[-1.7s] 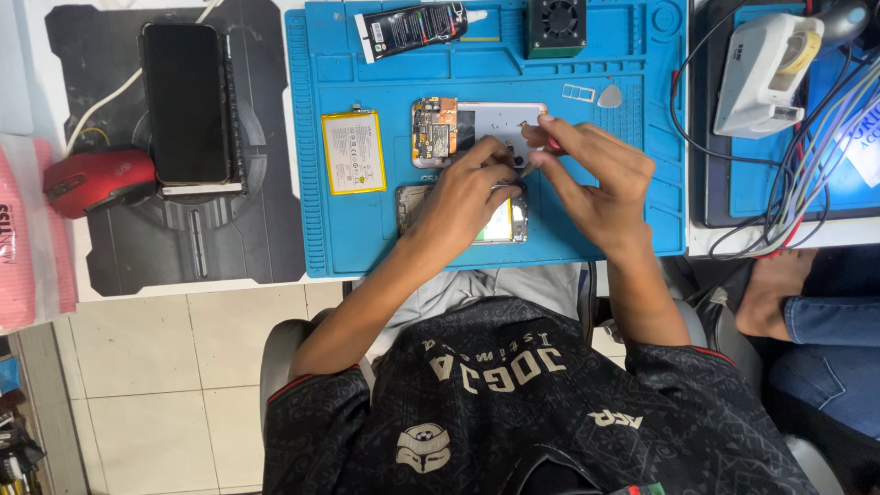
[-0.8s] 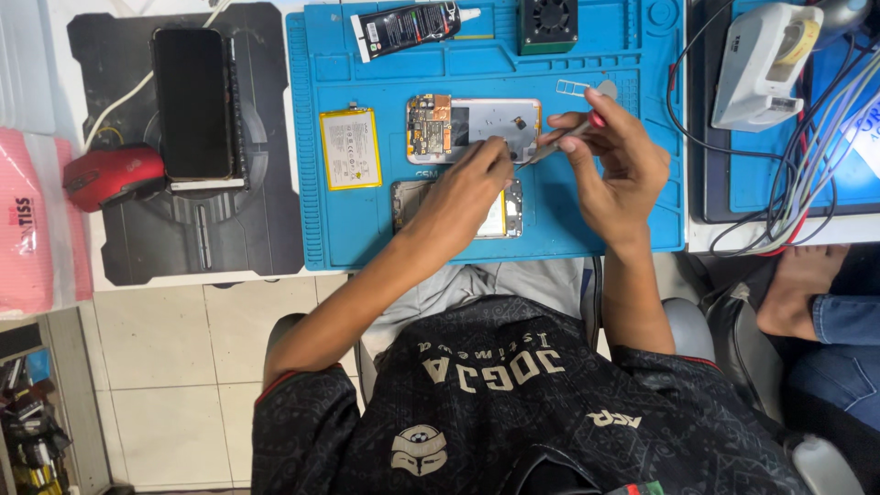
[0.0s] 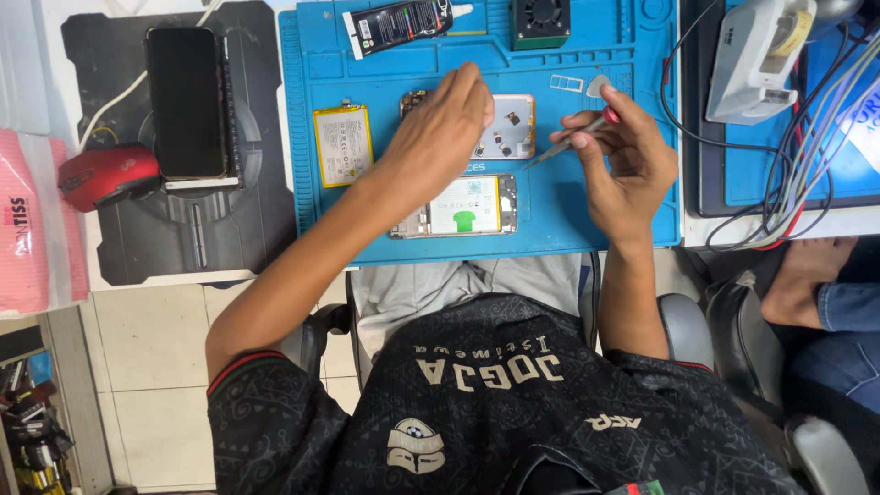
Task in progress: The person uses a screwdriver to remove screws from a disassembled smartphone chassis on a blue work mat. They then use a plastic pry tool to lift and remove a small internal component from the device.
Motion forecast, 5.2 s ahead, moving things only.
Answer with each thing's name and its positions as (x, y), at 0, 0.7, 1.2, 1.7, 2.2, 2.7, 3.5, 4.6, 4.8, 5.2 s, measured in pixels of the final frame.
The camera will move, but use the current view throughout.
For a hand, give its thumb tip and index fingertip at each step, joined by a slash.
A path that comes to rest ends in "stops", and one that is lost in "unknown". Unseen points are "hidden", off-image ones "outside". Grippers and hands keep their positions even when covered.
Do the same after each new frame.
precision screwdriver with red cap: (572, 139) (565, 139) (553, 140) (534, 158) (533, 154) (529, 153) (532, 146) stops
left hand: (466, 121)/(472, 118) (487, 178)/(489, 140) (487, 208)/(494, 166) (505, 238)/(496, 191) (512, 262)/(527, 244) (513, 257)/(527, 241) (500, 260)/(524, 243) (514, 224)/(495, 173) (514, 223)/(496, 172) (510, 217)/(496, 174)
right hand: (574, 131)/(603, 86) (565, 134)/(589, 89) (553, 132)/(570, 86) (534, 156)/(539, 130) (536, 151)/(539, 114) (526, 152)/(531, 109) (538, 142)/(534, 101) (540, 114)/(547, 92) (559, 122)/(554, 99) (538, 132)/(541, 101)

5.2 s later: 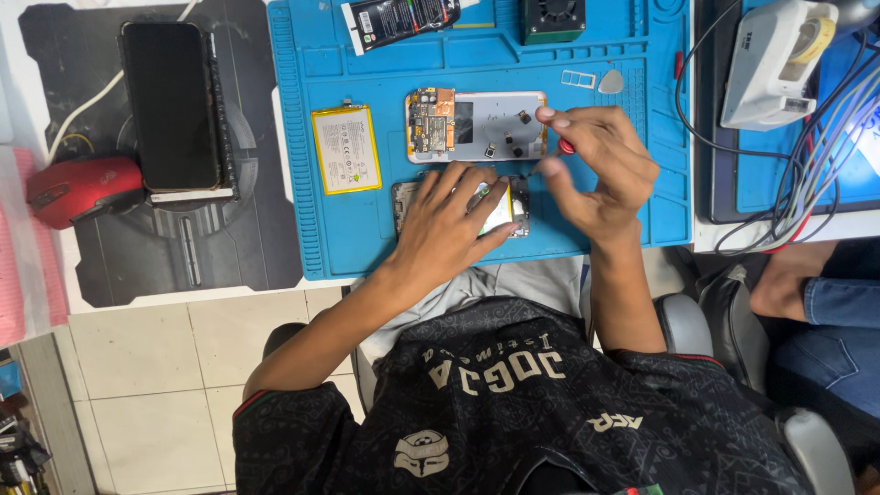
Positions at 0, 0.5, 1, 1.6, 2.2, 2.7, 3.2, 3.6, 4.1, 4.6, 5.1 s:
precision screwdriver with red cap: (549, 161) (550, 162) (555, 157) (559, 157) (570, 158) (552, 164) (546, 175) (539, 185) (549, 177) (546, 175) (543, 171)
left hand: (514, 230)/(500, 185) (512, 228)/(501, 181) (517, 222)/(505, 179) (530, 193)/(523, 180) (506, 165)/(501, 161) (477, 139)/(475, 134) (471, 123)/(482, 121) (484, 118)/(476, 119) (507, 199)/(498, 167) (524, 223)/(512, 176) (523, 224)/(513, 179)
right hand: (549, 147)/(555, 118) (548, 140)/(563, 118) (574, 140)/(571, 113) (556, 140)/(579, 106) (570, 144)/(594, 104) (543, 149)/(561, 115) (543, 162)/(560, 141) (538, 176)/(538, 163) (558, 164)/(552, 150) (543, 164)/(553, 148) (535, 157)/(551, 135)

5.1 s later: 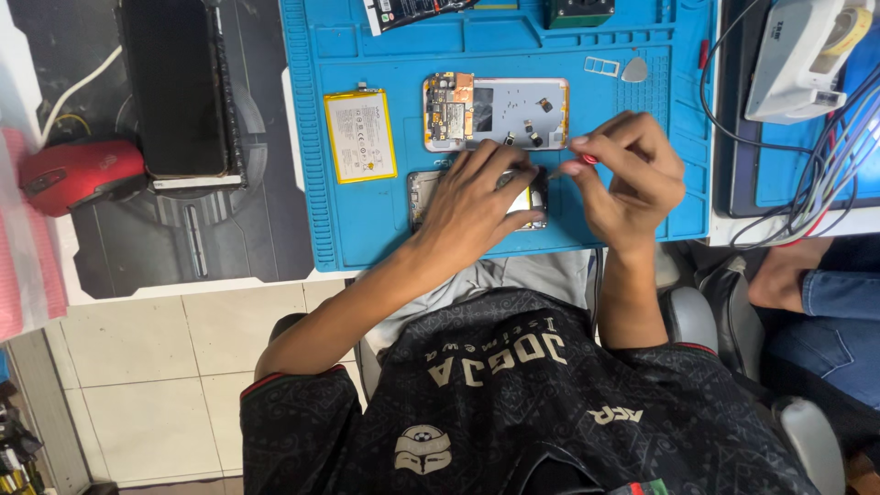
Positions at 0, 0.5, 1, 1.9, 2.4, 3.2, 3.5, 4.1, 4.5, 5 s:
right hand: (557, 153)/(577, 131) (567, 152)/(571, 130) (589, 144)/(583, 123) (590, 137)/(594, 129) (575, 160)/(593, 136) (596, 140)/(597, 123) (580, 141)/(593, 130) (579, 143)/(601, 130) (599, 146)/(609, 120) (571, 153)/(601, 130)

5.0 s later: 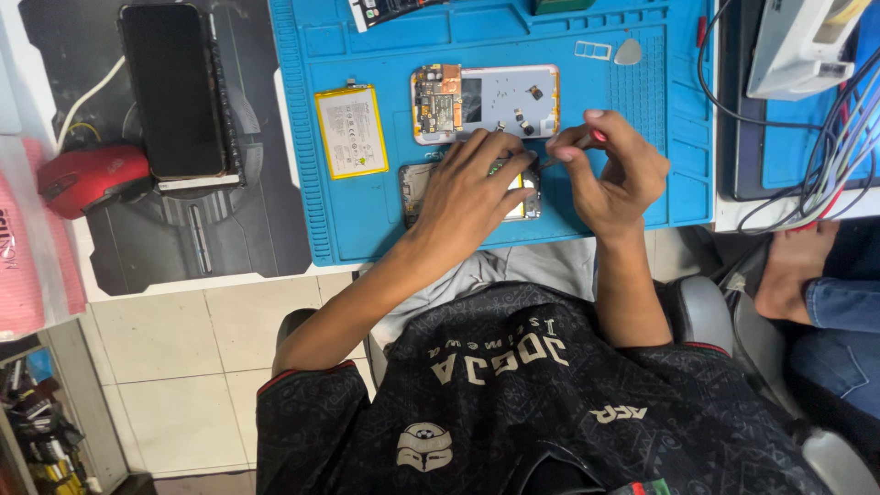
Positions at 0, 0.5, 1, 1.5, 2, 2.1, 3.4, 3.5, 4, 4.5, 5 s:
precision screwdriver with red cap: (568, 150) (588, 148) (552, 152) (538, 175) (537, 174) (539, 175) (540, 168) (536, 163) (529, 164) (524, 169) (524, 172)
left hand: (530, 195)/(527, 158) (516, 172)/(509, 168) (482, 109)/(478, 105) (481, 104)/(486, 94) (483, 100)/(487, 88) (485, 89)/(484, 79) (492, 177)/(501, 166) (496, 182)/(506, 169) (509, 191)/(509, 164) stops
right hand: (562, 136)/(589, 111) (589, 139)/(639, 108) (538, 145)/(567, 111) (523, 175)/(545, 157) (525, 175)/(544, 155) (528, 167)/(548, 153) (548, 155)/(560, 135) (549, 151)/(554, 129) (552, 146)/(545, 138) (527, 166)/(539, 140) (517, 167)/(539, 143)

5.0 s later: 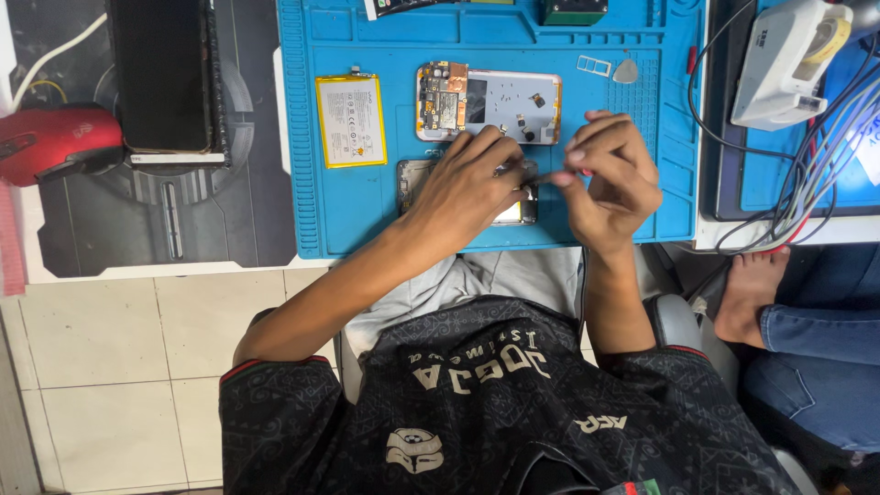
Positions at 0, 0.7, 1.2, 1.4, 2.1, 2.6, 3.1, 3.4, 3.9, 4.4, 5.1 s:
precision screwdriver with red cap: (553, 177) (559, 175) (564, 167) (557, 176) (582, 169) (570, 168) stops
left hand: (523, 199)/(524, 177) (521, 200)/(522, 178) (522, 196)/(523, 178) (526, 198)/(527, 178) (526, 195)/(521, 185) (499, 186)/(517, 178) stops
right hand: (546, 171)/(570, 151) (559, 168)/(578, 142) (588, 156)/(589, 134) (545, 173)/(575, 145) (586, 164)/(628, 136) (570, 160)/(600, 130) (568, 155)/(595, 127) (571, 164)/(587, 139) (584, 159)/(600, 127) (570, 154)/(596, 131) (589, 162)/(596, 135)

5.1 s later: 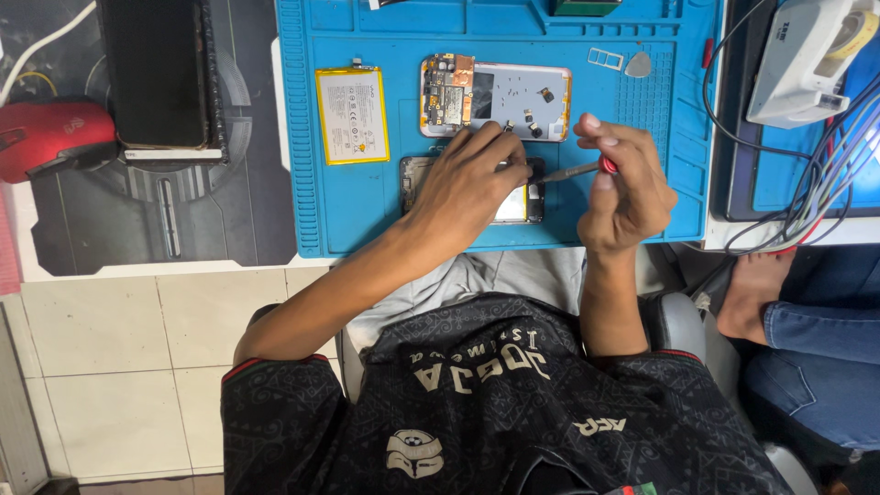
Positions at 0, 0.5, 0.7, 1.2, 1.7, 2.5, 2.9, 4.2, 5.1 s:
precision screwdriver with red cap: (571, 172) (583, 167) (590, 167) (589, 160) (589, 163) (574, 175) stops
left hand: (502, 188)/(523, 177) (505, 188)/(522, 183) (519, 192)/(522, 188) (494, 163)/(505, 149) (488, 148)/(498, 130) (499, 113)/(512, 103) (524, 223)/(540, 166) (518, 229)/(536, 170) (517, 229)/(531, 174)
right hand: (596, 162)/(604, 134) (583, 160)/(623, 127) (596, 162)/(641, 129) (592, 142)/(624, 113) (587, 146)/(622, 119) (571, 159)/(597, 143) (578, 156)/(594, 141) (590, 153)/(590, 140) (566, 177)/(587, 151)

